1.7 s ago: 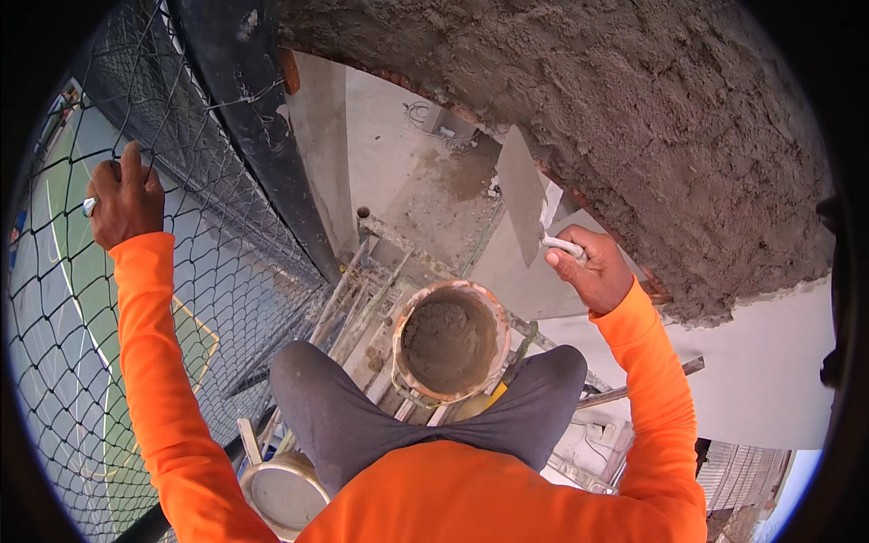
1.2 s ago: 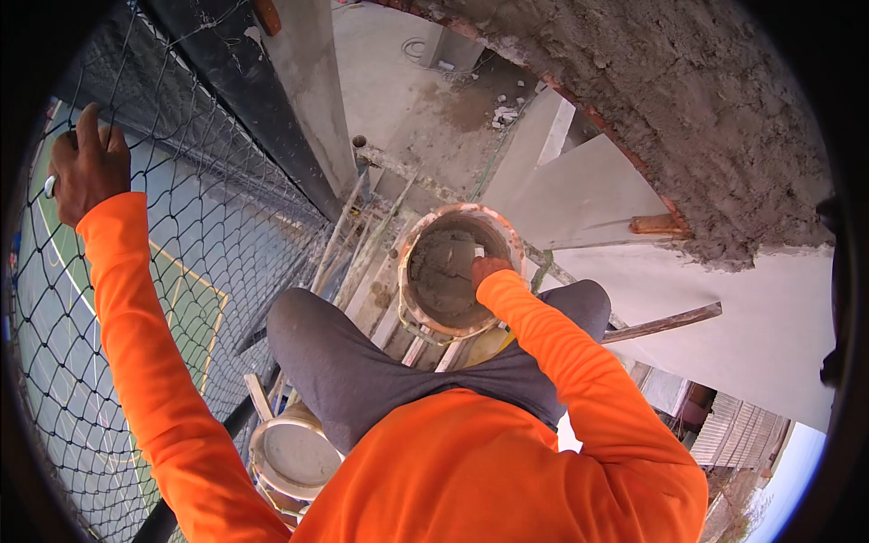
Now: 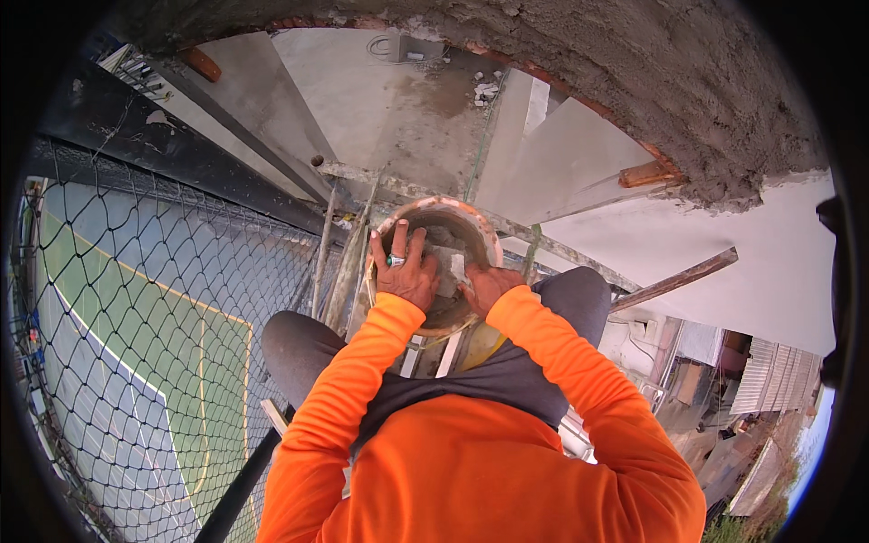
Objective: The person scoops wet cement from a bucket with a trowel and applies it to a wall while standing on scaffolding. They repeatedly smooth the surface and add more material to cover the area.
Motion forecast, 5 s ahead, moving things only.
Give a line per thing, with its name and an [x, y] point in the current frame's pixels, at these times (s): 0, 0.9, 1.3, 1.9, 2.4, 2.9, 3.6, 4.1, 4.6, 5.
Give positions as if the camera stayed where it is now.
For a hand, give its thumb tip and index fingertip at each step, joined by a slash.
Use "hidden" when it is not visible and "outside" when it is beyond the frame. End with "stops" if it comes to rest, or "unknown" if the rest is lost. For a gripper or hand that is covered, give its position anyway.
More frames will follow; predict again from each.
metal trowel with wooden handle: [451, 269] [456, 244] [391, 187] [301, 13] [300, 36] outside outside hidden [445, 240] [439, 282]
right hand: [464, 287]/[475, 278] [492, 271]/[501, 255] [445, 205]/[464, 188] [339, 20]/[357, 32] [330, 40]/[346, 34] outside outside outside [463, 263]/[471, 256] [462, 291]/[468, 289]

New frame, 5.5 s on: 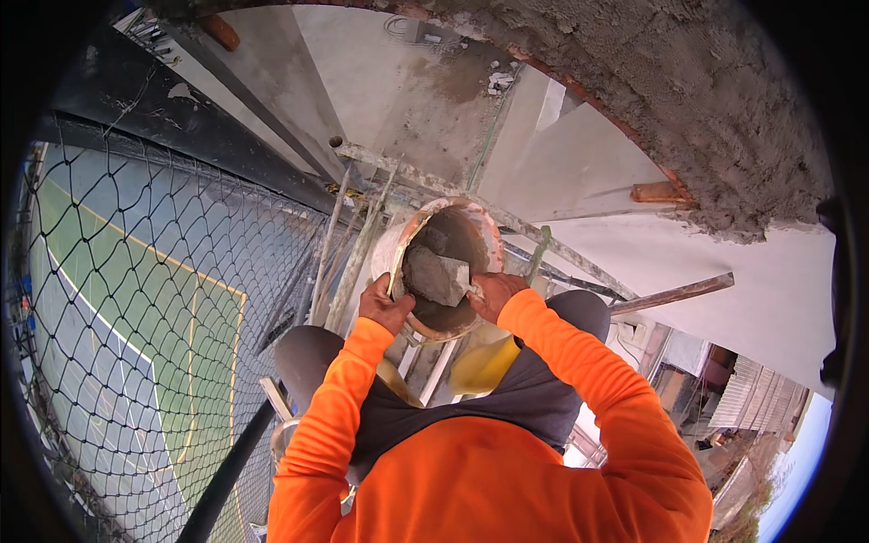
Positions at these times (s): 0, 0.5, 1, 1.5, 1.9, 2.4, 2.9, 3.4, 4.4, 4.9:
metal trowel with wooden handle: [443, 278] [435, 395] outside [650, 322] [424, 523] outside hidden [501, 396] hidden hidden
cement-stained orange bucket: [440, 266] [395, 405] [239, 486] outside hidden hidden outside hidden hidden [273, 518]
left hand: [406, 295]/[404, 287] [349, 444]/[340, 421] [270, 520]/[255, 514] outside unknown
right hand: [471, 297]/[477, 285] [508, 433]/[527, 400] unknown

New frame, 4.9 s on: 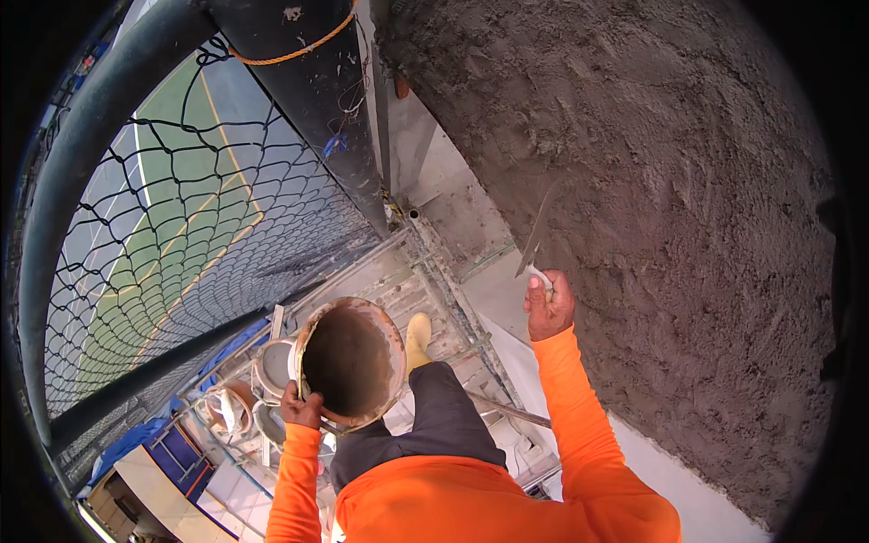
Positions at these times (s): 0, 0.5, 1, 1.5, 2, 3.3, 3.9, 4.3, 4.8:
metal trowel with wooden handle: [535, 240] [429, 327] [369, 357] [531, 270] [482, 191] [622, 246] [414, 324] [377, 331] [300, 370]
cement-stained orange bucket: [348, 364] [395, 349] [374, 364] [339, 359] [358, 358] [323, 368] [363, 386] [340, 392] [324, 400]
left hand: [315, 397]/[309, 397] [359, 379]/[350, 376] [327, 388]/[321, 381] [299, 388]/[296, 374] [315, 399]/[312, 385] [288, 398]/[283, 387] [316, 402]/[300, 400] [280, 394]/[279, 385] [259, 406]/[258, 398]
right hand: [531, 274]/[533, 276] [455, 354]/[457, 345] [395, 386]/[408, 378] [543, 315]/[541, 325] [495, 225]/[506, 223] [591, 279]/[591, 285] [417, 358]/[426, 348] [381, 372]/[387, 358] [326, 393]/[342, 377]

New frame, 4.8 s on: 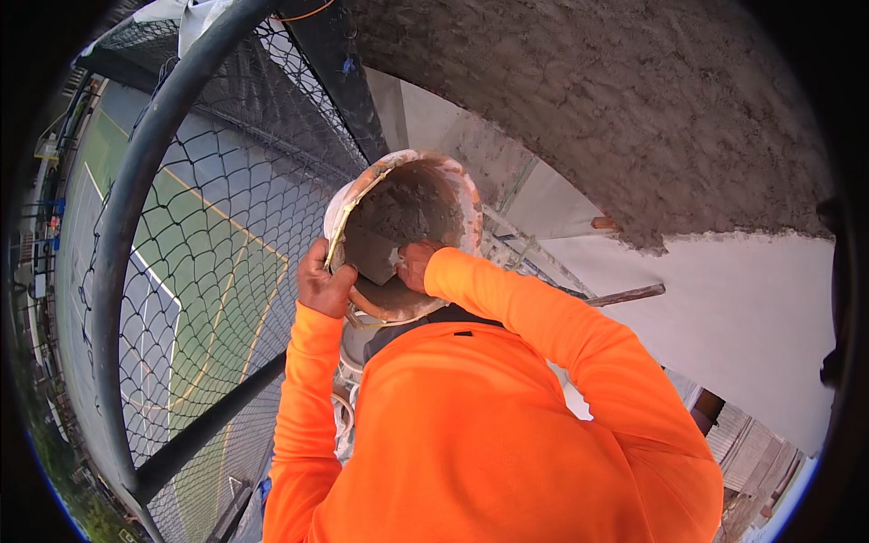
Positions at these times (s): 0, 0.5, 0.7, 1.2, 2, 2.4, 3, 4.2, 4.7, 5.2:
metal trowel with wooden handle: [376, 255] [413, 270] [407, 260] [460, 241] [539, 208] [464, 244] [467, 247] [491, 190] [458, 252] [507, 228]
cement-stained orange bucket: [403, 236] [400, 251] [397, 241] [432, 237] [453, 221] [462, 221] [440, 232] [472, 207] [465, 234] [512, 222]
left hand: [349, 270]/[347, 260] [373, 278]/[362, 274] [349, 275]/[342, 270] [393, 262]/[389, 254] [419, 245]/[406, 245] [438, 245]/[424, 243] [391, 257]/[387, 250] [433, 231]/[422, 228] [433, 252]/[421, 249] [463, 224]/[460, 218]
right hand: [405, 260]/[414, 250] [431, 280]/[436, 268] [441, 281]/[453, 275] [494, 263]/[505, 257] [572, 220]/[579, 214] [480, 262]/[485, 255] [502, 269]/[510, 262] [510, 221]/[515, 212] [476, 278]/[477, 269] [513, 264]/[522, 263]

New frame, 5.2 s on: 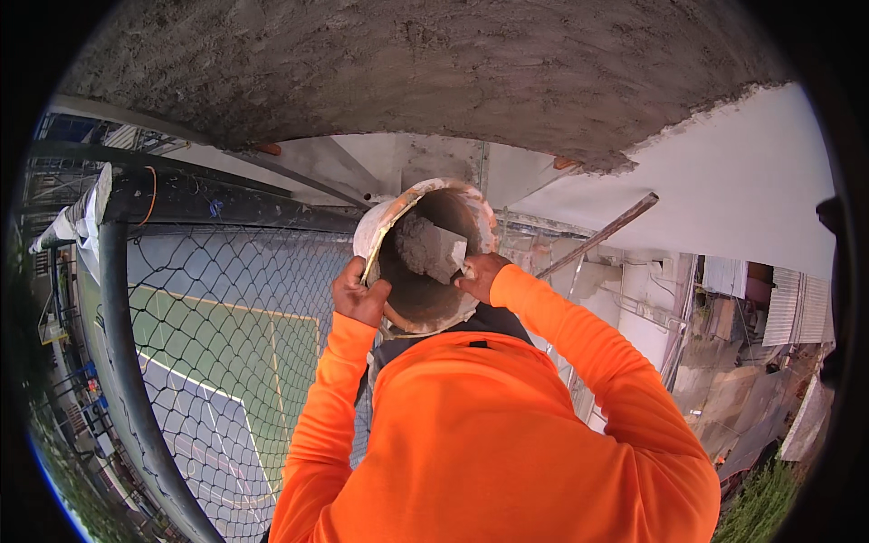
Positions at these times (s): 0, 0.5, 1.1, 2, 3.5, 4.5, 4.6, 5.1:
metal trowel with wooden handle: [437, 251] [521, 254] [514, 234] [478, 152] [640, 251] [638, 189] [647, 163] [663, 123]
cement-stained orange bucket: [426, 255] [494, 220] [444, 203] [416, 191] [419, 195] [467, 183] [461, 189] [435, 195]
left hand: [381, 285]/[374, 282] [482, 233]/[471, 232] [404, 209]/[400, 205] [369, 196]/[368, 190] [370, 190]/[370, 182] [400, 179]/[403, 168] [388, 186]/[392, 176] [379, 206]/[381, 193]
right hand: [458, 284]/[471, 275] [520, 290]/[529, 291] [504, 267]/[500, 268] [435, 212]/[450, 199] [587, 260]/[591, 253] [615, 193]/[604, 191] [633, 164]/[622, 160] [634, 153]/[619, 153]

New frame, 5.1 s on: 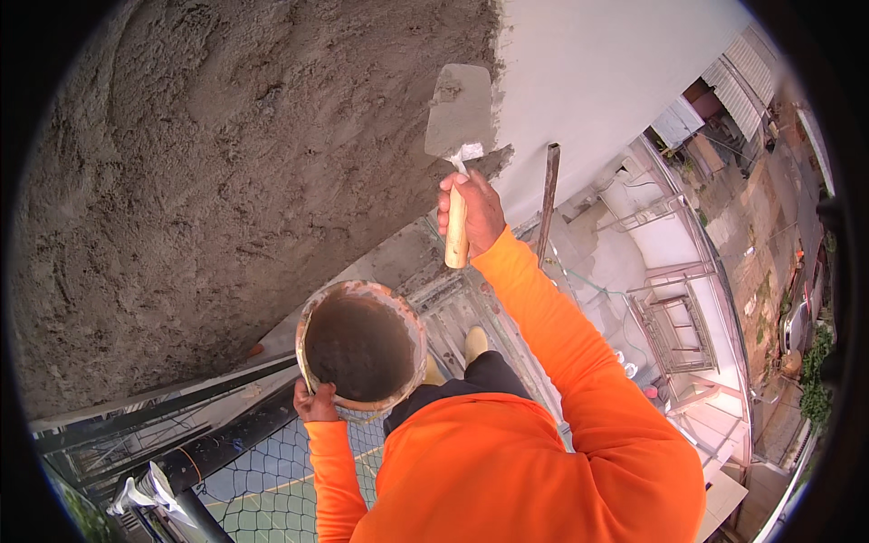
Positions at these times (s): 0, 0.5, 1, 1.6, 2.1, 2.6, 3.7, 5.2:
metal trowel with wooden handle: [460, 129] [400, 320] [393, 339] [422, 321] [437, 325] [411, 333] [420, 367] [388, 382]
cement-stained orange bucket: [360, 346] [405, 315] [401, 324] [430, 314] [437, 314] [406, 326] [370, 367] [372, 396]
left hand: [329, 384]/[323, 375] [365, 345]/[361, 337] [352, 348]/[353, 331] [392, 349]/[377, 351] [416, 347]/[405, 347] [369, 348]/[365, 345] [371, 404]/[366, 409] [367, 438]/[361, 436]
right hand: [459, 187]/[451, 197] [438, 321]/[436, 311] [426, 354]/[429, 345] [445, 338]/[456, 331] [443, 345]/[452, 341] [425, 366]/[433, 355] [440, 335]/[442, 323] [426, 381]/[420, 365]

